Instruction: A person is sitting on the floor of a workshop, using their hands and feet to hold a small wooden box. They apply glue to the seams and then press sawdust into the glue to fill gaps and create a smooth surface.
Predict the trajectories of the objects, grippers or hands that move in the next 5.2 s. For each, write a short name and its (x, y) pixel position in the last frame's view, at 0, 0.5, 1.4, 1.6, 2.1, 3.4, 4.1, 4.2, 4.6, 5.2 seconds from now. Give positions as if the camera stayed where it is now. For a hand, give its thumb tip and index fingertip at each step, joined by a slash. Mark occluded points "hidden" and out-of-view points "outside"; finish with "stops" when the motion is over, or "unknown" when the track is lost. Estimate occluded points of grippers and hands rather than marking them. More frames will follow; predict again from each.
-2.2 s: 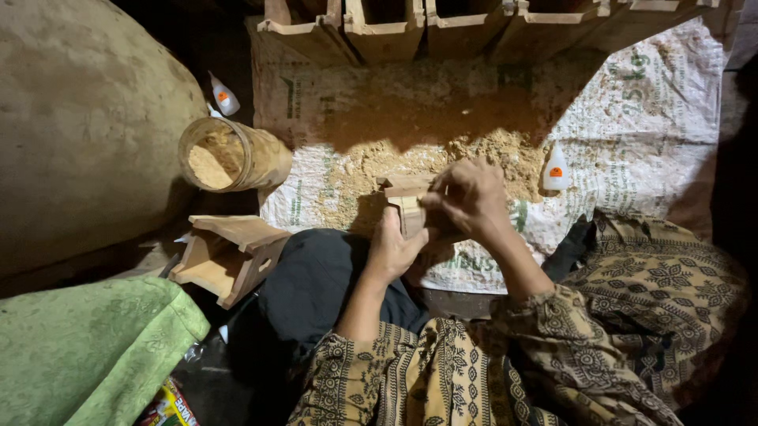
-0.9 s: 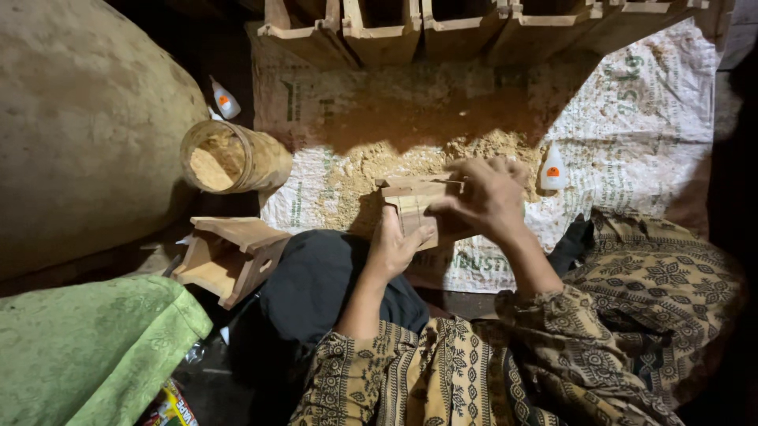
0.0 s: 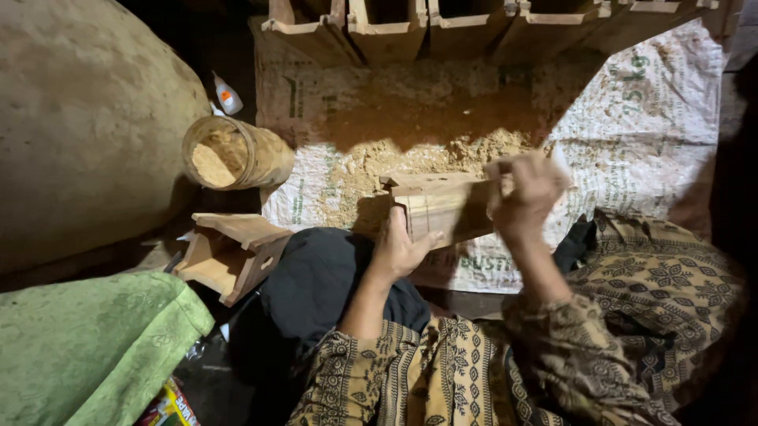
left hand: (438, 238)/(413, 221) (434, 234)/(415, 212) (432, 243)/(415, 217) (434, 241)/(414, 221) (437, 239)/(413, 226) (422, 243)/(412, 230) (415, 246)/(407, 226) (420, 239)/(407, 220) (423, 238)/(409, 221) (421, 244)/(415, 223)
right hand: (494, 165)/(496, 172) (411, 229)/(408, 194) (410, 236)/(401, 200) (398, 239)/(387, 205) (510, 183)/(511, 179) (429, 201)/(436, 183) (417, 229)/(422, 195) (416, 233)/(417, 206) (416, 229)/(408, 199) (404, 240)/(393, 206)

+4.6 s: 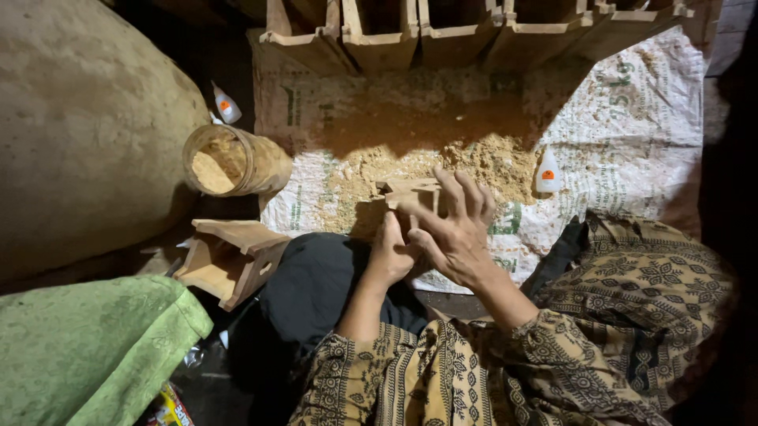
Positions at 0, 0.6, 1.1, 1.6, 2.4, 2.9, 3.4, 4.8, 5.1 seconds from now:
left hand: (419, 241)/(405, 225) (417, 246)/(411, 226) (411, 243)/(405, 222) (425, 243)/(405, 227) (425, 241)/(403, 226) (423, 240)/(406, 227) (422, 242)/(406, 226) (434, 244)/(413, 227) (429, 242)/(407, 224)
right hand: (411, 232)/(403, 203) (399, 242)/(389, 210) (410, 232)/(404, 203) (502, 170)/(496, 171) (447, 201)/(451, 196) (435, 192)/(440, 189) (433, 189)/(445, 183) (438, 195)/(450, 183) (448, 185)/(455, 174)

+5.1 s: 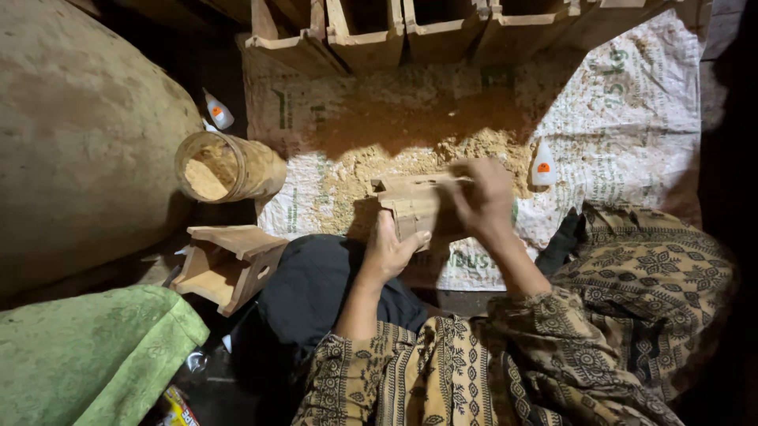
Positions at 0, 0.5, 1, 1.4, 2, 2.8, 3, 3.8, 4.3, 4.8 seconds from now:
right hand: (441, 183)/(448, 171) (465, 191)/(478, 179) (453, 208)/(470, 178) (457, 202)/(471, 172) (487, 196)/(489, 196) (463, 201)/(472, 174) (474, 179)/(473, 175) (442, 193)/(459, 166) (439, 182)/(443, 171) (491, 191)/(494, 184)

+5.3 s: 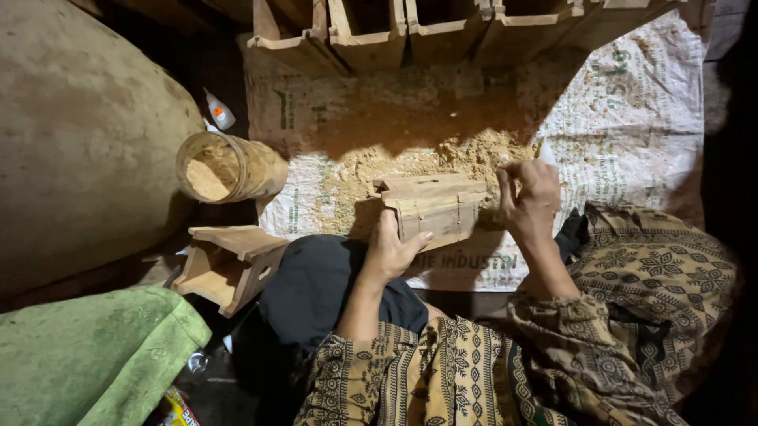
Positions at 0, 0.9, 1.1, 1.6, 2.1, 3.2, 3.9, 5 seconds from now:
small wooden box: (431, 211) (424, 213) (422, 211) (420, 212) (423, 212) (418, 208) (415, 206) (430, 212)
left hand: (427, 238)/(406, 221) (423, 245)/(408, 234) (419, 241)/(408, 229) (419, 246)/(409, 230) (427, 243)/(409, 229) (426, 241)/(418, 230) (414, 245)/(406, 222) (420, 242)/(400, 227)
right hand: (506, 174)/(506, 177) (438, 188)/(444, 185) (436, 201)/(439, 187) (430, 189)/(437, 187) (445, 181)/(446, 170) (417, 217)/(424, 179) (396, 231)/(388, 199) (491, 170)/(491, 168)

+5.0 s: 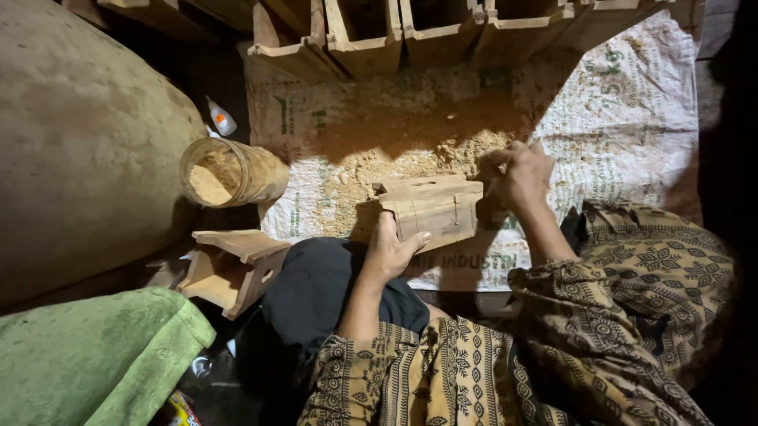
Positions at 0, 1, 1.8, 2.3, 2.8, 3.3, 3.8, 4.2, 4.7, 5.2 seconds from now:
white glue bottle with orange label: (542, 166) (542, 166) (542, 166) (542, 166) (542, 166) (542, 166) (543, 163) (543, 161) (553, 181) (481, 250)
left hand: (421, 242)/(401, 228) (425, 239)/(407, 226) (416, 243)/(404, 228) (420, 243)/(403, 229) (424, 239)/(403, 223) (418, 242)/(400, 231) (421, 243)/(401, 224) (425, 244)/(402, 222) (431, 244)/(411, 228) (399, 226)/(415, 227)
right hand: (490, 170)/(489, 168) (438, 187)/(447, 186) (426, 195)/(430, 185) (438, 169)/(436, 164) (449, 175)/(445, 167) (433, 185)/(431, 168) (511, 159)/(526, 153) (534, 169)/(558, 154) (534, 189)/(544, 180) (470, 257)/(479, 238)

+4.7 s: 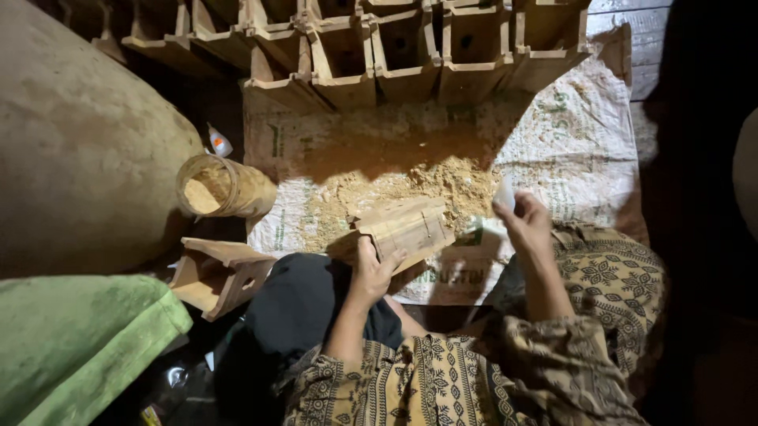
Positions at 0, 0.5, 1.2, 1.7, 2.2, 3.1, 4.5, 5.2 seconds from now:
white glue bottle with orange label: (506, 196) (440, 256) (380, 244) (378, 247) (372, 248) (386, 243) (413, 229) (424, 223)
left hand: (403, 256)/(386, 242) (372, 237)/(388, 240) (361, 232)/(387, 239) (353, 230)/(390, 230) (352, 237)/(381, 222) (358, 236)/(385, 226) (357, 237)/(382, 239) (354, 239)/(378, 233)
right hand: (491, 204)/(501, 198) (433, 263)/(442, 247) (390, 247)/(394, 237) (393, 248)/(392, 242) (384, 250)/(383, 242) (399, 245)/(399, 242) (426, 232)/(423, 229) (435, 225)/(433, 223)

